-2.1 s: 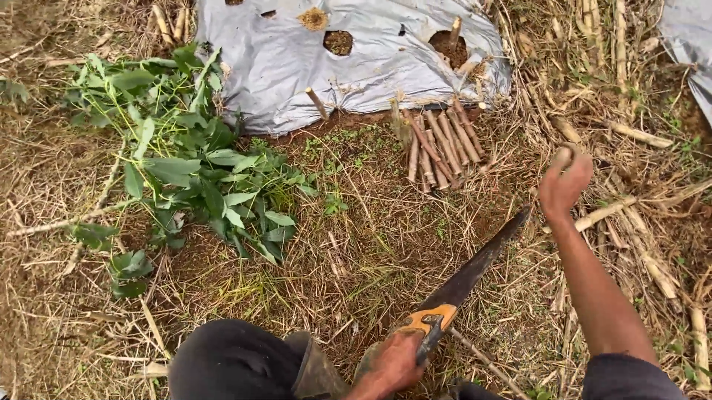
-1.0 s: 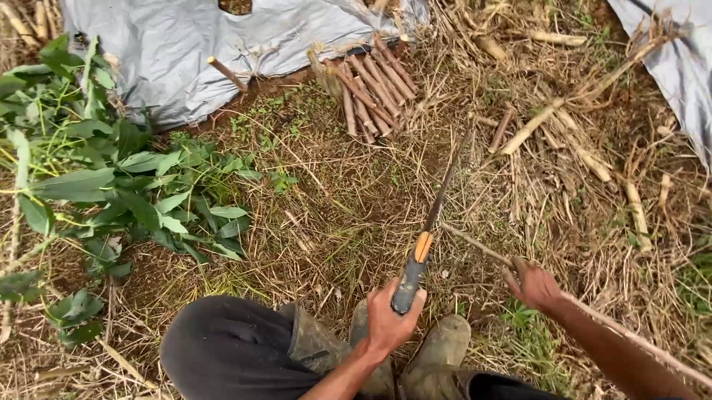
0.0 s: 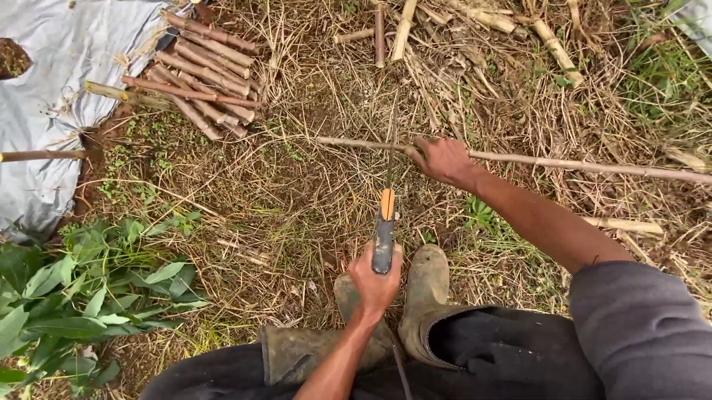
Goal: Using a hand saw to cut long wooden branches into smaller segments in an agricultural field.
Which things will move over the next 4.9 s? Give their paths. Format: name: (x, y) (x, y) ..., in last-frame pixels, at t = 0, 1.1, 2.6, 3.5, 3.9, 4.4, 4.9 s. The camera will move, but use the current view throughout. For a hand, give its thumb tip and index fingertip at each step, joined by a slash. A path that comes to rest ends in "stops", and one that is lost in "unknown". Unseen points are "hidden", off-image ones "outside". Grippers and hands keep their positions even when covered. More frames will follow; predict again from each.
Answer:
hand saw with orange and black handle: (388, 187) (391, 178) (392, 189) (391, 202) (389, 182) (389, 190) (390, 183)
left hand: (403, 252)/(385, 245) (397, 236)/(395, 242) (399, 251)/(398, 259) (400, 263)/(398, 274) (393, 241)/(392, 252) (393, 252)/(392, 260) (392, 246)/(390, 254)

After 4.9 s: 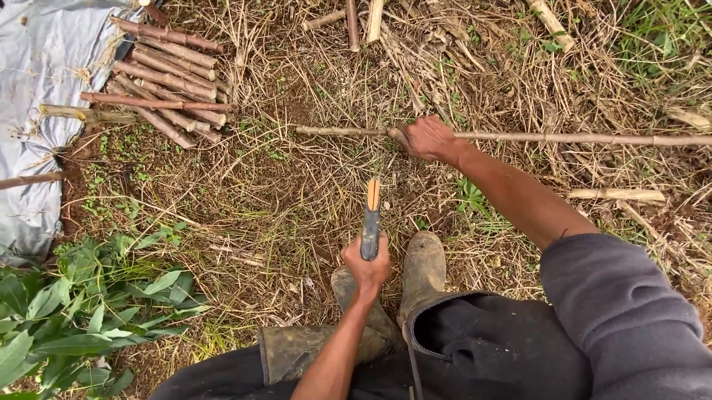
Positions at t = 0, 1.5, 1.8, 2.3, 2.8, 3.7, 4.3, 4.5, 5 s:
hand saw with orange and black handle: (375, 172) (375, 167) (378, 185) (373, 174) (321, 152) (306, 163) (310, 177) (310, 176) (312, 163)
long thin wooden branch: (507, 137) (506, 139) (504, 135) (508, 138) (546, 160) (348, 217) stops
short pale cut branch segment: hidden hidden hidden hidden (336, 120) (294, 63) (160, 60) (140, 75) (140, 75)
left hand: (381, 237)/(380, 245) (377, 230)/(376, 240) (385, 252)/(386, 261) (378, 242)/(378, 250) (340, 226)/(341, 232) (339, 218)/(343, 230) (338, 224)/(340, 229) (340, 223)/(341, 229) (344, 215)/(347, 220)
right hand: (396, 135)/(413, 143) (397, 126)/(405, 133) (396, 125)/(409, 135) (391, 126)/(406, 132) (372, 143)/(389, 147) (327, 97)/(325, 91) (193, 101)/(172, 79) (183, 112)/(169, 94) (428, 140)/(436, 135)

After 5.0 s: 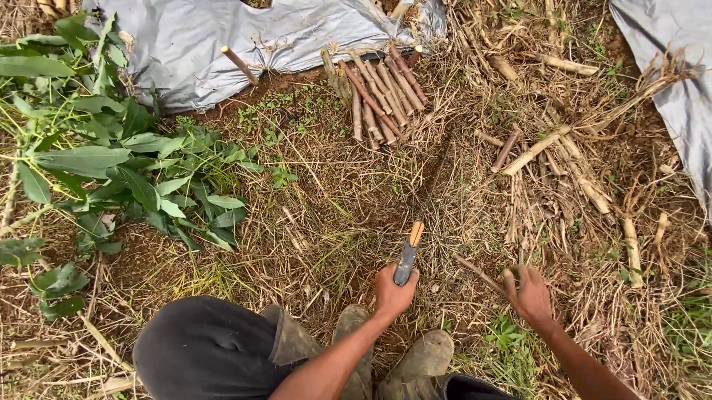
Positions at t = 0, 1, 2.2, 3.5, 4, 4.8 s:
hand saw with orange and black handle: (419, 219) (436, 228) (445, 249) (448, 257) (445, 268) (457, 252)
long thin wooden branch: (489, 281) (587, 297) (594, 287) (614, 335) (623, 321) (607, 303)
left hand: (411, 272)/(410, 278) (421, 286)/(418, 295) (420, 300)/(415, 307) (422, 307)/(417, 312) (417, 319)/(413, 325) (427, 299)/(422, 307)
right hand: (505, 271)/(510, 271) (459, 217)/(465, 219) (473, 230)/(482, 255) (471, 239)/(478, 262) (474, 240)/(488, 261) (477, 249)/(484, 258)

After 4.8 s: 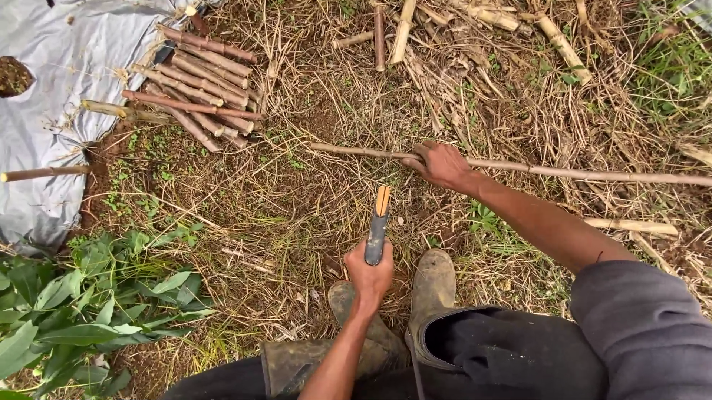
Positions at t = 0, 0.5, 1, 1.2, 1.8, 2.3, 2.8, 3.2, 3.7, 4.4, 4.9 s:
hand saw with orange and black handle: (385, 181) (387, 199) (381, 207) (383, 184) (384, 181) (385, 189) (380, 192) (379, 174) (377, 175) (374, 166) (380, 201)
left hand: (386, 244)/(386, 254) (395, 267)/(396, 274) (391, 274)/(392, 281) (388, 249)/(388, 257) (387, 247)/(387, 252) (393, 256)/(394, 263) (385, 260)/(386, 266) (379, 241)/(379, 247) (376, 241)/(377, 246) (378, 245)/(381, 248) (396, 269)/(399, 278)

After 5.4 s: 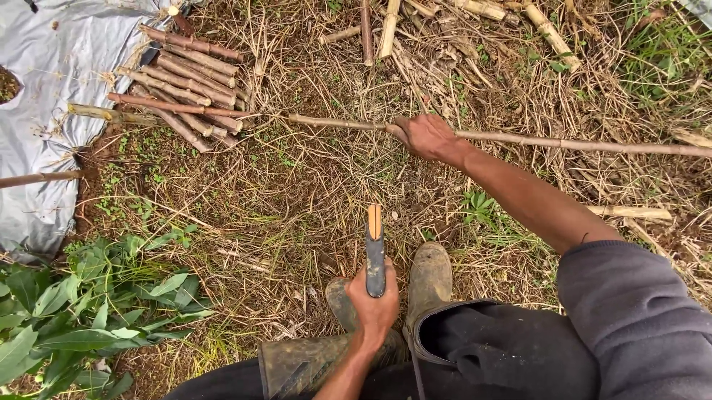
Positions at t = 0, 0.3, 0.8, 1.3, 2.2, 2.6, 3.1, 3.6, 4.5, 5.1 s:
hand saw with orange and black handle: (375, 200) (362, 173) (364, 174) (363, 178) (366, 185) (369, 199) (362, 194) (350, 193) (300, 169) (294, 171)
long thin wooden branch: (502, 138) (496, 155) (488, 153) (491, 140) (484, 135) (492, 129) (492, 148) (544, 140) (457, 187) (457, 187)
short pale cut branch segment: hidden hidden hidden hidden hidden hidden hidden (313, 174) (318, 169) (369, 114)
left hand: (390, 268)/(394, 270) (377, 243)/(379, 248) (377, 243)/(379, 251) (376, 250)/(379, 257) (384, 256)/(386, 266) (383, 274)/(383, 278) (377, 261)/(378, 270) (356, 258)/(357, 268) (322, 234)/(324, 239) (311, 232)/(315, 241)
right hand: (389, 129)/(405, 134) (380, 148)/(397, 155) (378, 139)/(395, 146) (379, 128)/(396, 135) (381, 119)/(396, 124) (387, 117)/(399, 122) (381, 131)/(390, 133) (382, 106)/(396, 110) (335, 182)/(348, 188) (383, 104)/(385, 114)

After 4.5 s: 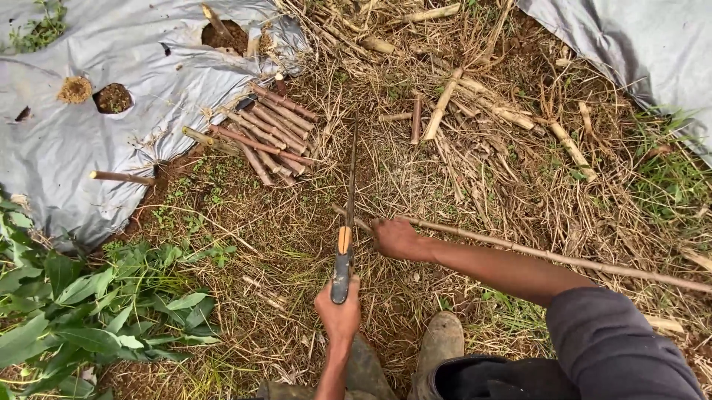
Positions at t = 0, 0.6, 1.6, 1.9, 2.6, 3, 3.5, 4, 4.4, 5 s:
hand saw with orange and black handle: (348, 219) (343, 219) (358, 221) (367, 223) (359, 217) (355, 222) (344, 221) (386, 243) (393, 240) (406, 245)
long thin wooden branch: (551, 257) (551, 257) (551, 257) (571, 274) (490, 269) (515, 283) (360, 264) (521, 270) (535, 246) (540, 236)
short pale cut branch segment: (358, 222) (414, 185) (299, 116) stops
left hand: (355, 281)/(355, 287) (345, 277)/(348, 287) (373, 279)/(367, 296) (387, 278)/(381, 293) (381, 277)/(379, 293) (379, 286)/(378, 302) (368, 299)/(367, 306) (391, 308)/(388, 317) (397, 301)/(394, 309) (409, 309)/(405, 314)
right hand: (371, 237)/(381, 245) (429, 179)/(428, 188) (436, 170)/(440, 173) (465, 241)/(476, 239) (462, 229)/(470, 235) (465, 226)/(469, 222) (398, 207)/(415, 218) (418, 231)/(430, 238) (419, 216)/(430, 225) (418, 219)/(430, 228)

